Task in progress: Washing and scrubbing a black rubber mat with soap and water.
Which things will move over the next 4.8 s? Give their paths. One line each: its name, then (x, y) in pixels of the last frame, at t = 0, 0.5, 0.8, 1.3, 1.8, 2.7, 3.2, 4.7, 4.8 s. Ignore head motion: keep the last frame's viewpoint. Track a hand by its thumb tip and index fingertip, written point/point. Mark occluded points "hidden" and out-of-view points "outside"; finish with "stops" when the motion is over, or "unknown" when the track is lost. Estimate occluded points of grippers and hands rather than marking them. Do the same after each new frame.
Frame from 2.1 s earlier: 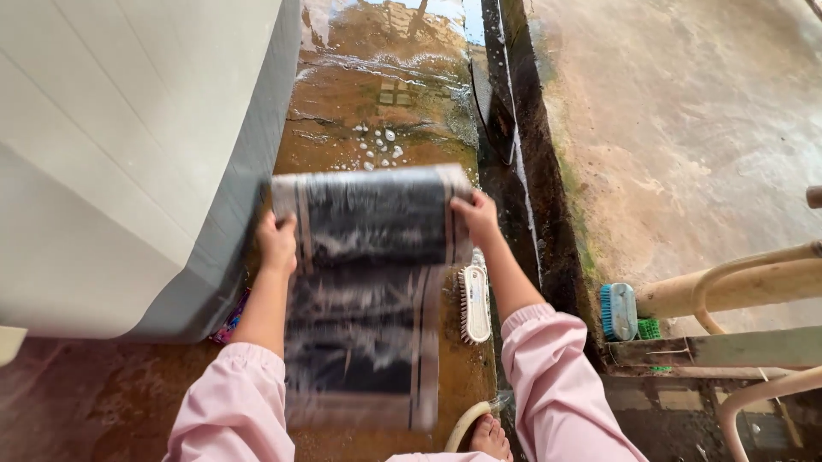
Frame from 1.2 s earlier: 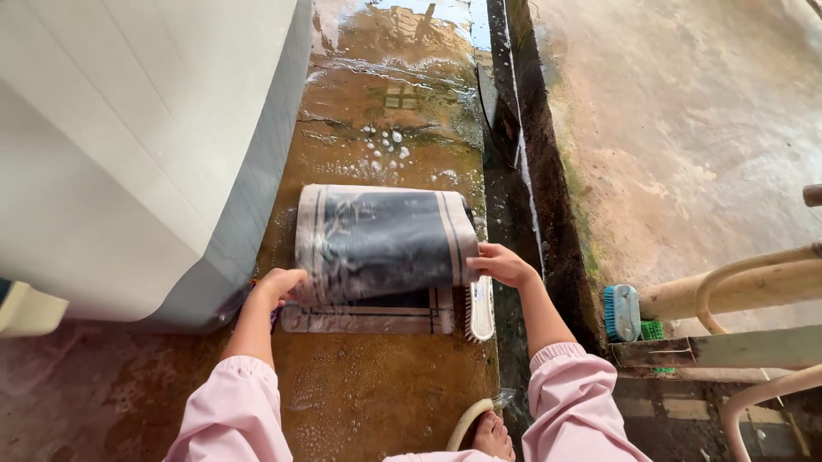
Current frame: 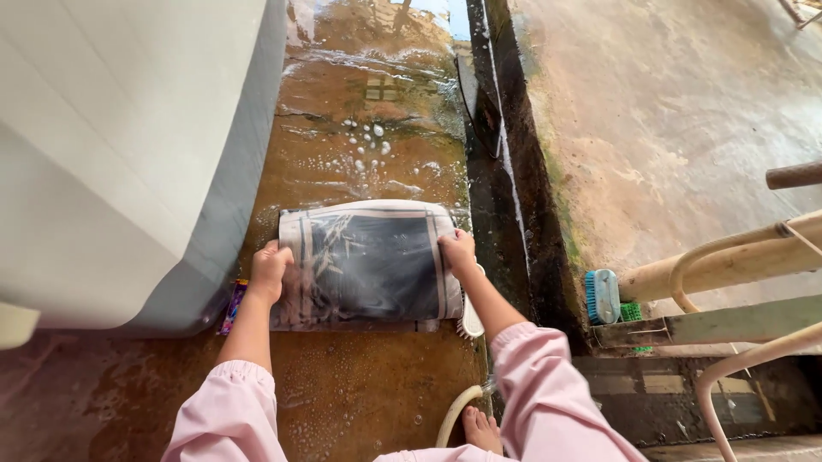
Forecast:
black rubber mat: (370, 264) (362, 271) (359, 286) (366, 297) (359, 309) (359, 264) (356, 253) (361, 182) (361, 183)
left hand: (290, 261)/(297, 243) (293, 292)/(293, 283) (271, 367)/(259, 340) (297, 254)/(270, 249) (268, 246)/(247, 252) (282, 265)/(280, 262) (270, 231)/(268, 221) (332, 278)/(298, 240) (330, 283)/(295, 241)
right hand: (440, 239)/(455, 230) (447, 266)/(448, 256) (429, 217)/(439, 216) (435, 222)/(437, 221) (428, 272)/(426, 274) (439, 258)/(435, 249) (436, 202)/(436, 206) (409, 246)/(426, 221) (415, 235)/(422, 232)

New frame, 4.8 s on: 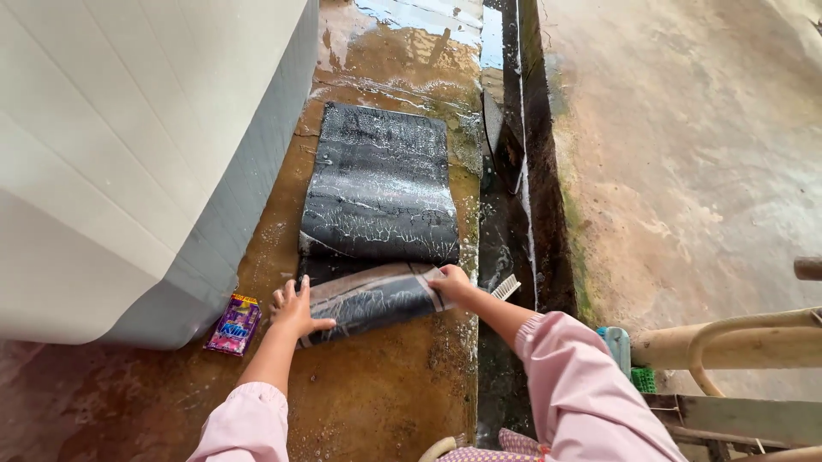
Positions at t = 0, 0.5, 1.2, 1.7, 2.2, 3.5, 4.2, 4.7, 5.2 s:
black rubber mat: (379, 221) (382, 231) (386, 233) (381, 263) stops
white scrub brush: (505, 289) (505, 289) (505, 289) (505, 289) (505, 289) (497, 268) (424, 292) (396, 280) (396, 280)
purple detergent sachet: (234, 325) (234, 325) (234, 325) (234, 325) (234, 325) (234, 325) (271, 325) (260, 332) (299, 317)
left hand: (334, 325)/(305, 276) (348, 342)/(358, 275) (327, 318)/(335, 321) (361, 379)/(371, 352) (416, 315)/(413, 280) (410, 326)/(418, 295) (284, 337)/(250, 335) (260, 344)/(239, 344) (314, 327)/(307, 319)
right hand: (430, 280)/(438, 276) (452, 310)/(441, 303) (478, 324)/(473, 325) (529, 317)/(529, 306) (482, 311)/(484, 312) (504, 286)/(504, 286) (417, 321)/(424, 304) (350, 345)/(352, 331) (355, 336)/(365, 322)

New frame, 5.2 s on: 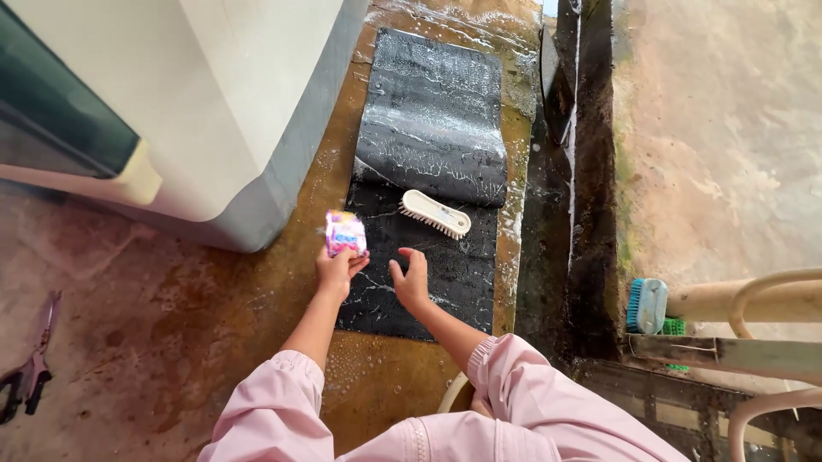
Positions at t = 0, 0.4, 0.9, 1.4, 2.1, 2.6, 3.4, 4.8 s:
white scrub brush: (435, 214) (435, 214) (435, 214) (435, 214) (405, 300) (431, 270) (380, 287) (456, 303)
purple detergent sachet: (344, 235) (375, 258) (376, 259) (295, 245) stops
left hand: (353, 250)/(347, 243) (373, 276)/(378, 275) (370, 278)/(376, 280) (296, 268)/(276, 258) (348, 327)/(371, 318) (351, 331)/(370, 312) (355, 352)/(366, 328) (344, 322)/(365, 271)
right hand: (392, 262)/(401, 251) (375, 289)/(373, 264) (375, 289)/(374, 259) (417, 226)/(415, 199) (390, 308)/(382, 295) (419, 275)/(412, 270) (365, 294)/(360, 282) (445, 301)/(443, 289)

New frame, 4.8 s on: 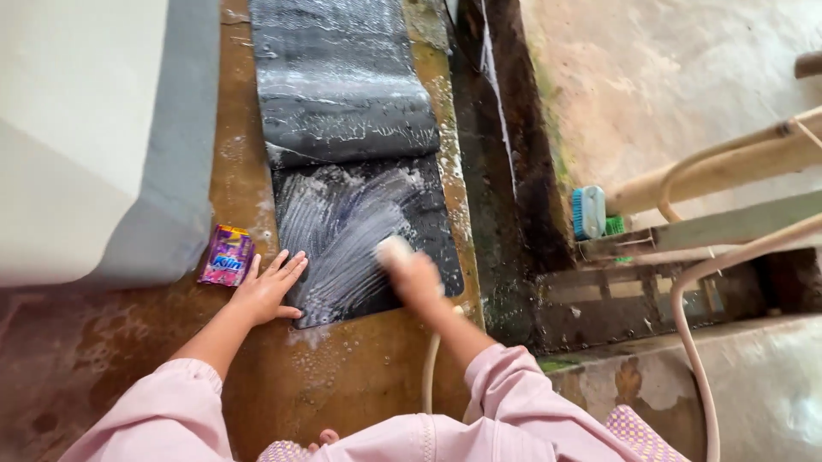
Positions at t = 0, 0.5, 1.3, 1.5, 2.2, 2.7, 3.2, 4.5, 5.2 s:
white scrub brush: (406, 263) (446, 251) (375, 295) (460, 255) (441, 236) (396, 201) (347, 181) (392, 207) (433, 185)
left hand: (299, 319)/(305, 261) (314, 318)/(328, 252) (312, 307)/(329, 247) (312, 305)/(332, 243) (296, 296)/(335, 264) (301, 284)/(305, 273) (346, 312)/(343, 279) (340, 291)/(329, 271) (333, 274)/(314, 249)
right hand: (395, 264)/(389, 253) (434, 242)/(439, 255) (365, 296)/(349, 284) (449, 248)/(447, 233) (428, 231)/(428, 222) (370, 206)/(374, 201) (340, 197)/(339, 188) (382, 215)/(371, 202) (423, 189)/(418, 169)

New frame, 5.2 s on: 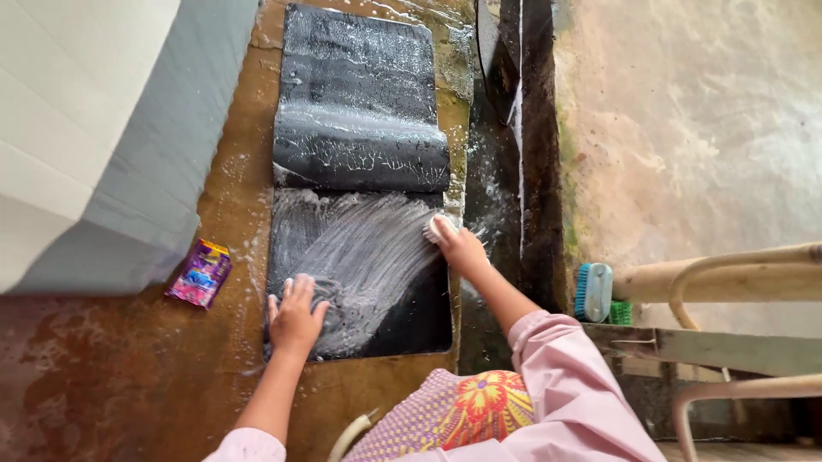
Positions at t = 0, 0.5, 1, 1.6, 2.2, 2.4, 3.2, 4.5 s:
black rubber mat: (361, 182) (374, 189) (361, 211) stops
white scrub brush: (450, 239) (443, 273) (447, 302) (350, 256) (315, 227) (325, 173) (379, 170) (395, 304)
left hand: (328, 307)/(316, 277) (298, 276)/(295, 276) (255, 293)/(260, 281) (323, 344)/(306, 302) (312, 340)/(286, 282) (311, 333)/(292, 278) (315, 332)/(299, 282) (290, 337)/(315, 286)
right hand: (438, 240)/(438, 219) (431, 262)/(450, 261) (438, 300)/(443, 287) (341, 277)/(343, 266) (320, 242)/(315, 240) (315, 178)/(297, 166) (358, 176)/(350, 161) (370, 313)/(388, 316)

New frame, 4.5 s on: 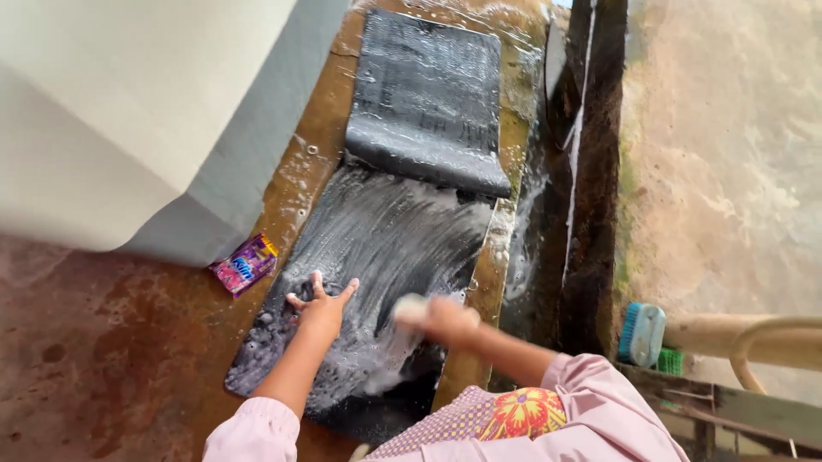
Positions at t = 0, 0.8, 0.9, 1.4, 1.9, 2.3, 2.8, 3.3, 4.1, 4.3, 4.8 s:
black rubber mat: (401, 221) (401, 221) (401, 221) (401, 221) (401, 221) (401, 221) (401, 221) (402, 230) (394, 252) (393, 233) (393, 233)
white scrub brush: (430, 313) (436, 308) (436, 324) (422, 305) (382, 258) (332, 255) (427, 241) (476, 276) (444, 229) (390, 216) (356, 257)
left hand: (325, 329)/(355, 284) (327, 336)/(353, 283) (326, 330)/(352, 277) (326, 333)/(347, 278) (336, 333)/(327, 276) (340, 334)/(324, 279) (320, 254)/(302, 235) (318, 250)/(314, 245) (356, 379)/(359, 330) (348, 335)/(337, 289) (351, 336)/(333, 281)
right hand: (405, 318)/(421, 324) (420, 317)/(407, 304) (419, 328)/(433, 329) (392, 312)/(420, 315) (364, 270)/(362, 263) (305, 256)/(329, 246) (412, 232)/(421, 233) (468, 265)/(471, 267) (441, 210)/(437, 224) (381, 207)/(392, 224) (341, 263)/(347, 251)

